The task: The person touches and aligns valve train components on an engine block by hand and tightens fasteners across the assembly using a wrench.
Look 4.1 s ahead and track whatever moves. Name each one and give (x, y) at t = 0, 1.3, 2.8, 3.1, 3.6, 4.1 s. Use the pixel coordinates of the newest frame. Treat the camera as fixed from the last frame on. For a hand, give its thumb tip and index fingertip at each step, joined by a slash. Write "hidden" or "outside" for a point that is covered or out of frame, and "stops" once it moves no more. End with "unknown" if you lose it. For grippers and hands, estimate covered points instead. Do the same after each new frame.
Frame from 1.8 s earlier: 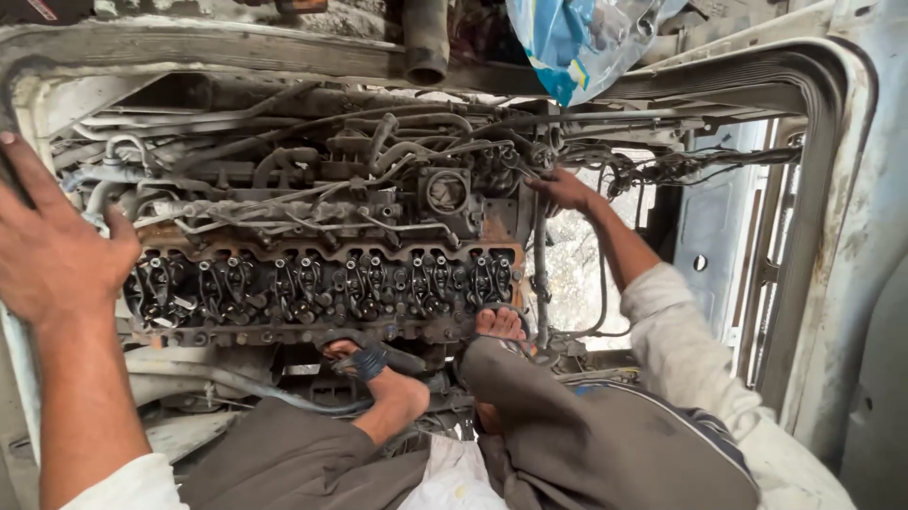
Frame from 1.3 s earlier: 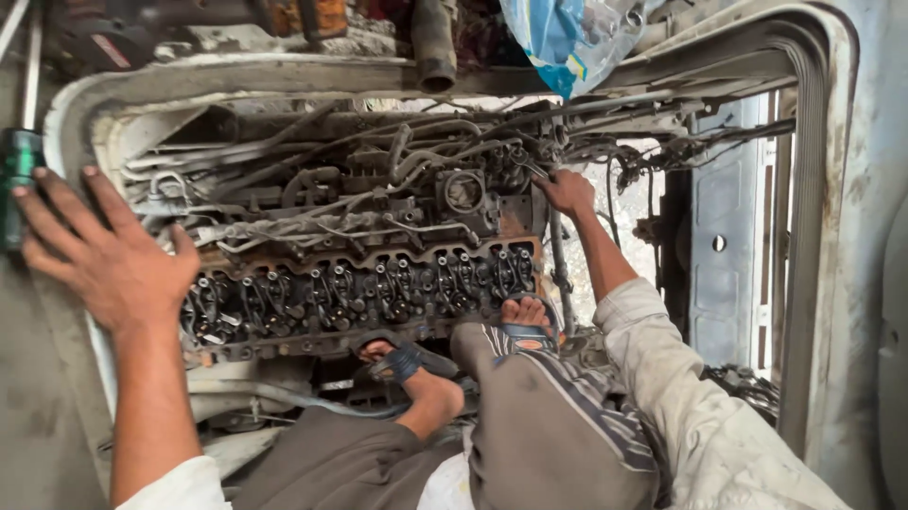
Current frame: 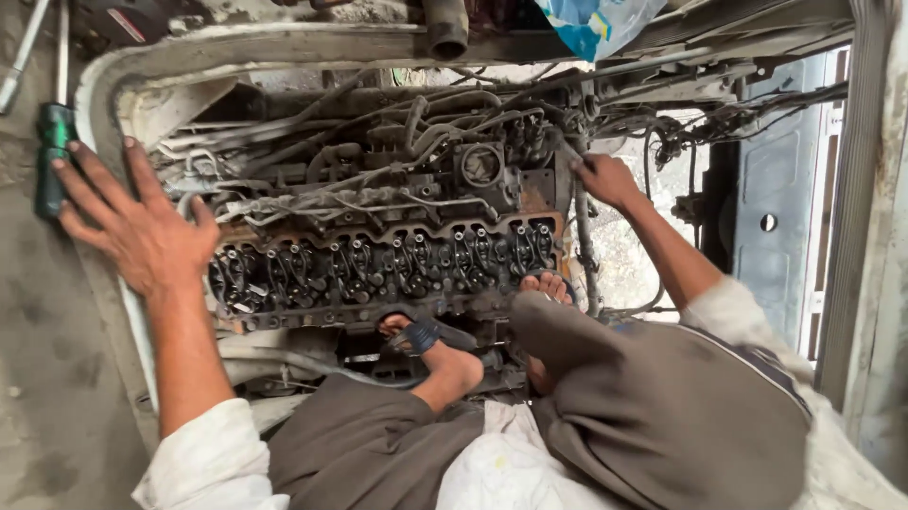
metal open-end wrench: (569, 153) (544, 202) (493, 197) stops
left hand: (188, 209)/(125, 159) (192, 219)/(139, 171) (197, 240)/(156, 191) (195, 239)/(155, 189) (191, 241)/(154, 194) (193, 243)/(158, 196)
right hand: (569, 162)/(578, 166) (531, 197)/(536, 196) (491, 212)/(506, 199) stops

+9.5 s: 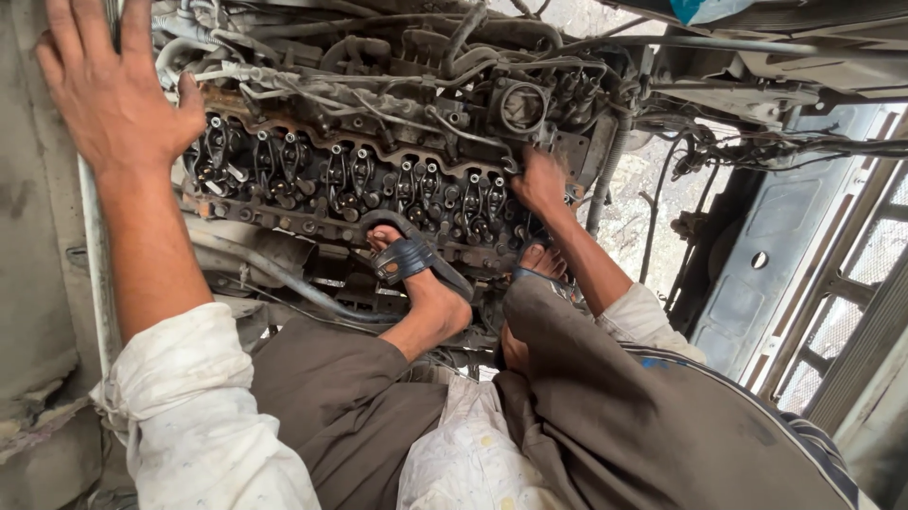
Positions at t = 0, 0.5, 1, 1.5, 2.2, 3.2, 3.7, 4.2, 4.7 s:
metal open-end wrench: (512, 166) (517, 163) (582, 151) (578, 171) (561, 171) (574, 166) (564, 164) (546, 187) (558, 165)
left hand: (165, 95)/(130, 10) (171, 92)/(136, 7) (167, 95)/(139, 25) (169, 100)/(140, 32) (174, 102)/(144, 35) (175, 97)/(147, 35) (177, 100)/(150, 34) (176, 94)/(143, 29) (171, 104)/(143, 41)
right hand: (518, 177)/(525, 155) (522, 176)/(531, 161) (604, 128)/(613, 112) (599, 157)/(612, 152) (572, 160)/(585, 158) (610, 147)/(611, 148) (598, 141)/(600, 141) (529, 185)/(545, 180) (587, 140)/(587, 146)

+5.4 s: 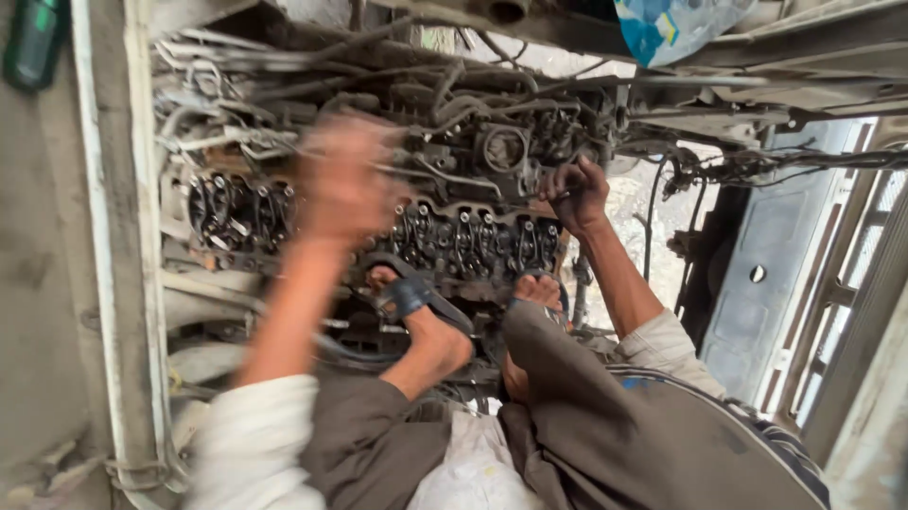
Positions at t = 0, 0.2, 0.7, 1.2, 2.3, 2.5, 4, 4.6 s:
metal open-end wrench: (562, 195) (564, 205) (552, 204) (540, 203) (460, 189) (448, 192) (521, 259) (519, 261)
left hand: (399, 180)/(377, 142) (588, 170)/(579, 147) (594, 161)/(580, 160) (432, 225)/(406, 169) (197, 252)/(101, 213) (198, 250)/(102, 213) (440, 172)/(402, 167) (445, 184)/(406, 180)
right hand: (587, 159)/(565, 191) (591, 161)/(571, 181) (578, 162)/(561, 174) (534, 207)/(541, 203) (471, 194)/(476, 185) (457, 202)/(460, 182) (542, 243)/(533, 253) (539, 244)/(531, 255)

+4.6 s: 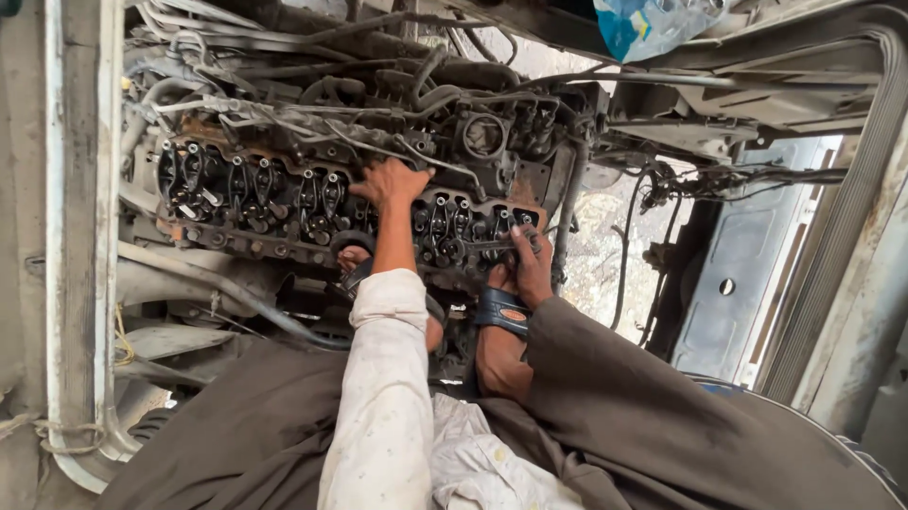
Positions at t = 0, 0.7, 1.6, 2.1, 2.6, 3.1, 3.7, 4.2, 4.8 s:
left hand: (429, 175)/(391, 169) (426, 176)/(413, 175) (427, 179)/(409, 173) (429, 179)/(411, 173) (430, 173)/(412, 171) (428, 171)/(408, 172) (430, 163)/(411, 172) (424, 170)/(409, 173) (425, 167)/(404, 168)

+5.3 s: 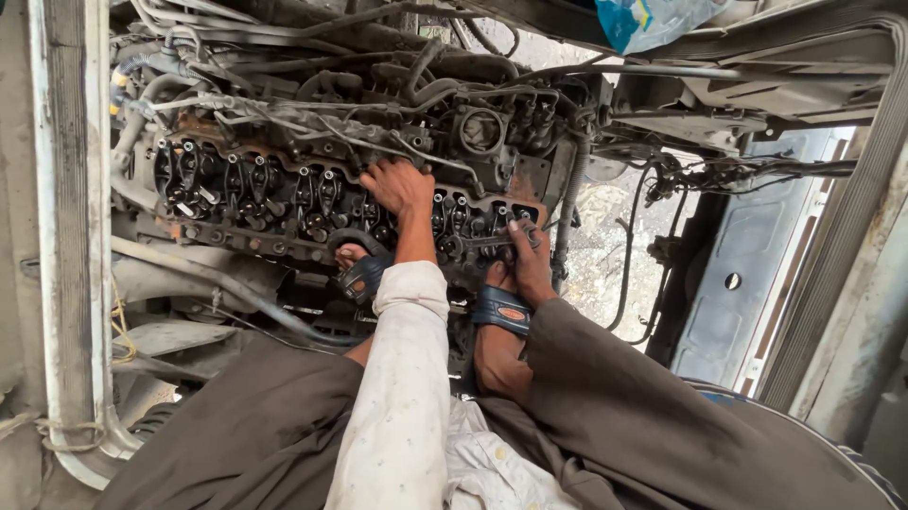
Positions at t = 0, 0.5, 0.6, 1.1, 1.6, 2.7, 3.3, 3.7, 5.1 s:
metal open-end wrench: (490, 241) (490, 240) (489, 241) (489, 239) (490, 240) (488, 242) (503, 193) (459, 177) (402, 196)
left hand: (423, 169)/(400, 169) (427, 168)/(395, 164) (424, 170)/(400, 166) (424, 173)/(403, 170) (425, 172)/(408, 168) (422, 173)/(405, 172) (323, 200)/(299, 171) (287, 245)/(260, 221) (340, 258)/(322, 226)
right hand: (511, 224)/(504, 237) (511, 224)/(504, 237) (510, 224)/(503, 238) (513, 223)/(505, 237) (512, 224)/(504, 237) (512, 225)/(503, 239) (503, 202)/(495, 189) (477, 183)/(466, 174) (396, 198)/(416, 195)

